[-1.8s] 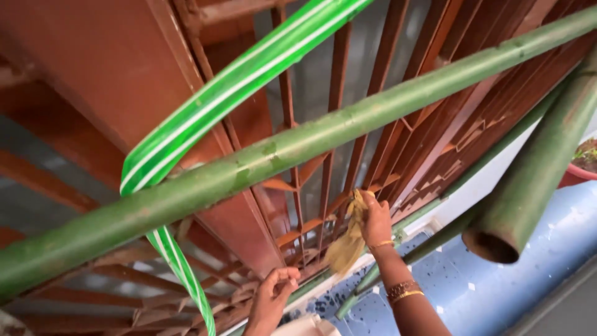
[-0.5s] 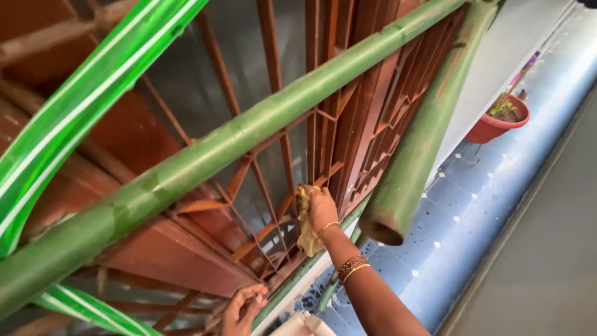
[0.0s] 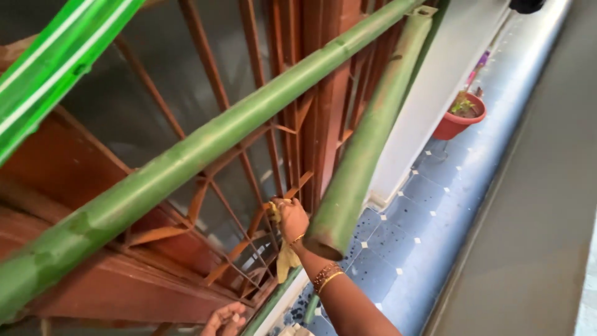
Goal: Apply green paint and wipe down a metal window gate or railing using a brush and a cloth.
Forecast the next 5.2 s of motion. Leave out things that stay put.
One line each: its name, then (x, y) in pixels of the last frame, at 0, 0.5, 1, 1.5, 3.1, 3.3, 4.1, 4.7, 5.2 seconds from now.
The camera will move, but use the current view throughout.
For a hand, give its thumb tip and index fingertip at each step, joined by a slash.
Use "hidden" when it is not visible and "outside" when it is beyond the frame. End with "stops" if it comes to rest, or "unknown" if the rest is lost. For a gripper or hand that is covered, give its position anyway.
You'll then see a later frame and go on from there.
yellow cloth: (283, 245) (282, 239) (281, 240) (253, 291) (258, 285) (298, 247) (302, 253) (295, 220) (298, 238)
left hand: (237, 315)/(240, 304) (234, 310)/(235, 302) (235, 297)/(237, 287) (237, 301)/(235, 290) unknown
right hand: (284, 206)/(274, 198) (283, 198)/(272, 192) (283, 230)/(275, 213) (248, 258)/(238, 249) (257, 288)/(257, 276) (285, 258)/(293, 246) (298, 211)/(315, 200) (295, 206)/(292, 191) (304, 219)/(305, 211)

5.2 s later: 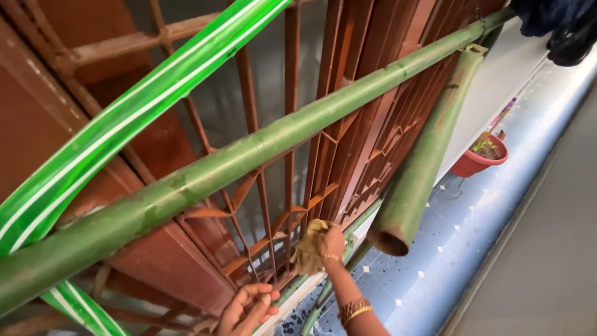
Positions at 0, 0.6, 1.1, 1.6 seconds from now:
yellow cloth: (311, 246) (348, 195) (309, 268) (329, 209)
left hand: (261, 297)/(266, 291) (242, 312)/(242, 304) (245, 305)/(246, 298) unknown
right hand: (320, 228)/(321, 221) (338, 186)/(341, 184) (331, 225)/(335, 217) (334, 195)/(336, 185)

